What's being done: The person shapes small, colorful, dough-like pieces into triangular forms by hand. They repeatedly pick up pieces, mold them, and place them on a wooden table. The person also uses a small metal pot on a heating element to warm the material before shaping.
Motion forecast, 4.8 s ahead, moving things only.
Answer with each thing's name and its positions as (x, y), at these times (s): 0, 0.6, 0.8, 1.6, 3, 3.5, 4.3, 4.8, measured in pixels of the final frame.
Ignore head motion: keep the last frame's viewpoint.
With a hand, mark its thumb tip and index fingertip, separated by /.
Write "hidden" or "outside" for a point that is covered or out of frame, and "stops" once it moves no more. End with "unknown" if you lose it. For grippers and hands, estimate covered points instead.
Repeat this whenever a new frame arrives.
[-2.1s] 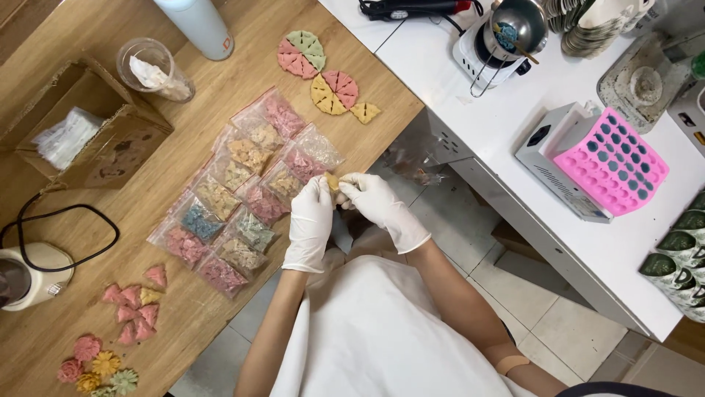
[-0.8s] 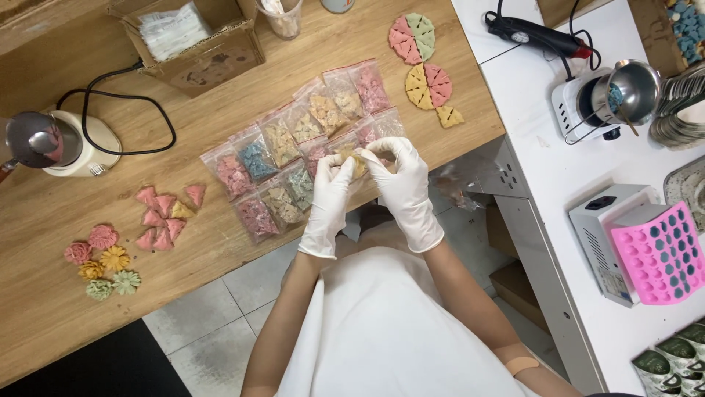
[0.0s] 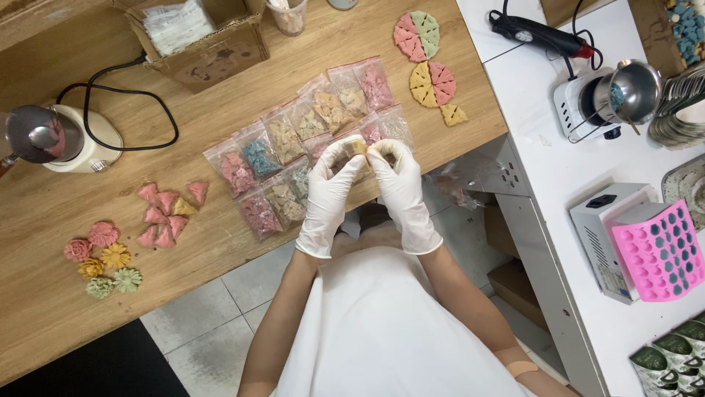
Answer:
yellow cheese-shaped wax wedge: (358, 148) (432, 149) (445, 150) (453, 135) (472, 139) stops
clear triangular plastic mold: (348, 152) (338, 166) (341, 168) (350, 169) (173, 87) (122, 38) outside outside
left hand: (358, 159)/(354, 140) (327, 161)/(337, 144) (332, 165)/(338, 149) (343, 165)/(345, 150) (208, 118)/(110, 55) (116, 59)/(108, 22) outside outside
right hand: (370, 154)/(373, 148) (436, 153)/(441, 152) (449, 152)/(454, 151) (445, 142)/(469, 119) (235, 119)/(222, 94) (181, 72)/(153, 24) (299, 89)/(285, 64) (307, 77)/(294, 57)

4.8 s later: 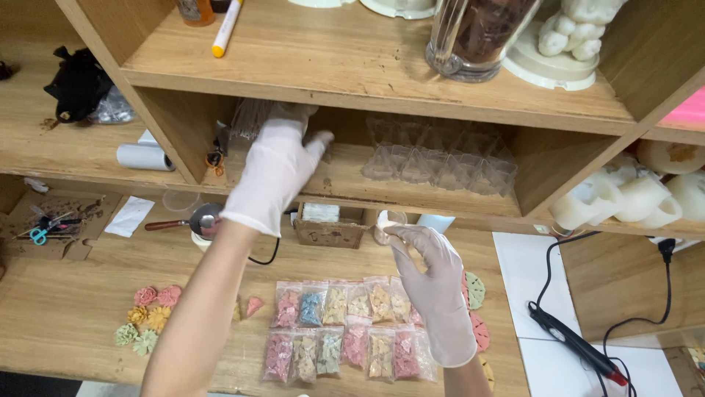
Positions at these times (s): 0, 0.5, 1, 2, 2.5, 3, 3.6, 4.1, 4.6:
yellow cheese-shaped wax wedge: (237, 310) hidden hidden hidden (244, 292) (335, 301) (355, 306) (362, 309) (361, 307)
clear triangular plastic mold: hidden hidden hidden hidden (242, 289) (331, 298) (355, 305) (362, 307) (362, 305)
left hand: (325, 141)/(309, 124) (340, 129)/(337, 126) (356, 128)/(347, 119) (248, 295)/(226, 264) (251, 298)/(236, 277) (330, 318)/(320, 274) (350, 310)/(344, 280) (358, 311)/(353, 278) (355, 312)/(361, 292)
right hand: (394, 244)/(394, 232) (381, 243)/(382, 229) (377, 245)/(375, 230) (324, 283)/(320, 271) (341, 310)/(338, 298) (338, 305)/(341, 289) (357, 311)/(361, 296) (367, 314)/(368, 303) (366, 311)/(368, 302)

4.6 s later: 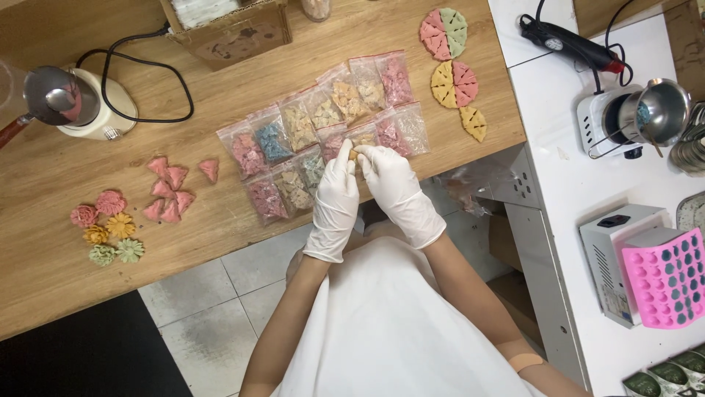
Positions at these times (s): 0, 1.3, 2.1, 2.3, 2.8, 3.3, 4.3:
yellow cheese-shaped wax wedge: (354, 154) (369, 160) (382, 158) (381, 161) (379, 161) (373, 163) (370, 159)
clear triangular plastic mold: (354, 157) (367, 162) (380, 160) (379, 162) (376, 162) (371, 164) (369, 161)
left hand: (350, 165)/(346, 141) (366, 161)/(371, 146) (374, 153)/(384, 139) (372, 155)/(380, 140) (366, 153)/(380, 140) (359, 148)/(377, 145) (348, 145)/(371, 144)
right hand: (361, 159)/(359, 148) (376, 166)/(381, 156) (390, 159)/(394, 151) (389, 159)/(391, 152) (387, 160)/(390, 152) (381, 162)/(388, 155) (376, 163)/(383, 156)

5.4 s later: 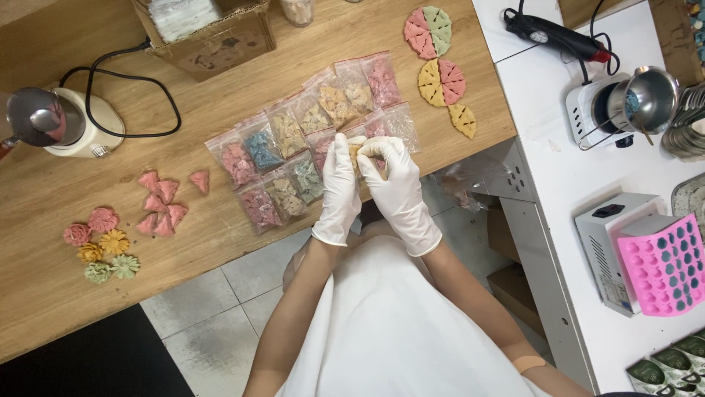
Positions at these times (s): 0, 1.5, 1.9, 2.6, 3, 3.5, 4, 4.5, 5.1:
yellow cheese-shaped wax wedge: (355, 154) (357, 161) (379, 163) (615, 141) (661, 125) (681, 114) (675, 111) (669, 108) (693, 105)
clear triangular plastic mold: (354, 157) (356, 163) (376, 166) (572, 147) (612, 135) (615, 130) (618, 125) (621, 120) (639, 118)
left hand: (337, 141)/(358, 141) (342, 140)/(359, 149) (363, 140)/(387, 152) (571, 120)/(580, 139) (615, 110)/(617, 129) (634, 106)/(620, 124) (638, 110)/(626, 123) (631, 92)/(623, 107) (645, 95)/(644, 108)
right hand: (362, 158)/(368, 151) (366, 150)/(368, 144) (473, 125)/(468, 121) (667, 120)/(677, 117) (678, 123)/(677, 110) (643, 124)/(649, 117) (647, 124)/(663, 120) (665, 121)/(673, 114) (655, 121)/(662, 112)

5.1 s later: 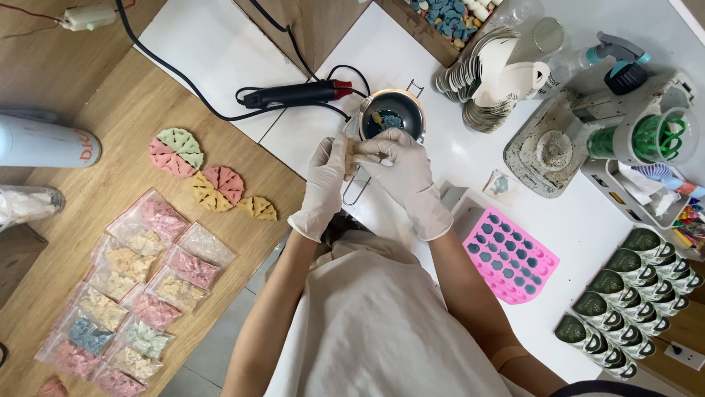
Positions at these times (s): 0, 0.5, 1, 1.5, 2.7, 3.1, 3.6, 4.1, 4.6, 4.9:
yellow cheese-shaped wax wedge: (350, 158) (347, 153) (283, 226) (255, 223) (245, 218) (210, 279) stops
clear triangular plastic mold: (348, 160) (328, 161) (234, 258) (205, 282) (184, 286) (129, 303) outside outside outside outside
left hand: (341, 136)/(354, 143) (309, 140)/(325, 145) (206, 255)/(226, 246) (184, 274)/(205, 271) (163, 274)/(188, 274) (94, 304)/(127, 282) outside outside outside outside
right hand: (359, 160)/(361, 147) (357, 151)/(359, 146) (296, 216)/(295, 214) (265, 221)/(270, 220) (243, 214)/(267, 210) (188, 264)/(193, 247) outside outside outside outside

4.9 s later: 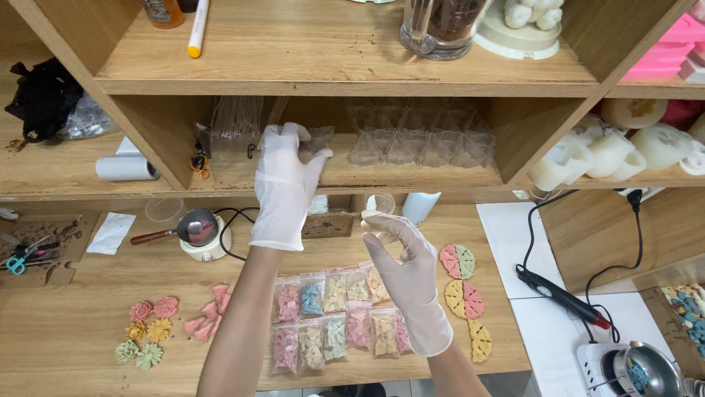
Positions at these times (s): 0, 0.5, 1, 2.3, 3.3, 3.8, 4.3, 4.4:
pink wax wedge in clear mold: hidden hidden hidden (252, 285) (466, 357) (461, 351) (455, 344) (450, 351)
left hand: (329, 154)/(304, 139) (337, 149)/(319, 116) (328, 138)/(307, 104) (252, 302)/(248, 274) unknown
right hand: (367, 240)/(370, 220) (387, 252)/(390, 232) (391, 256)/(392, 238) (325, 329)/(327, 314) (470, 363)/(477, 362) unknown

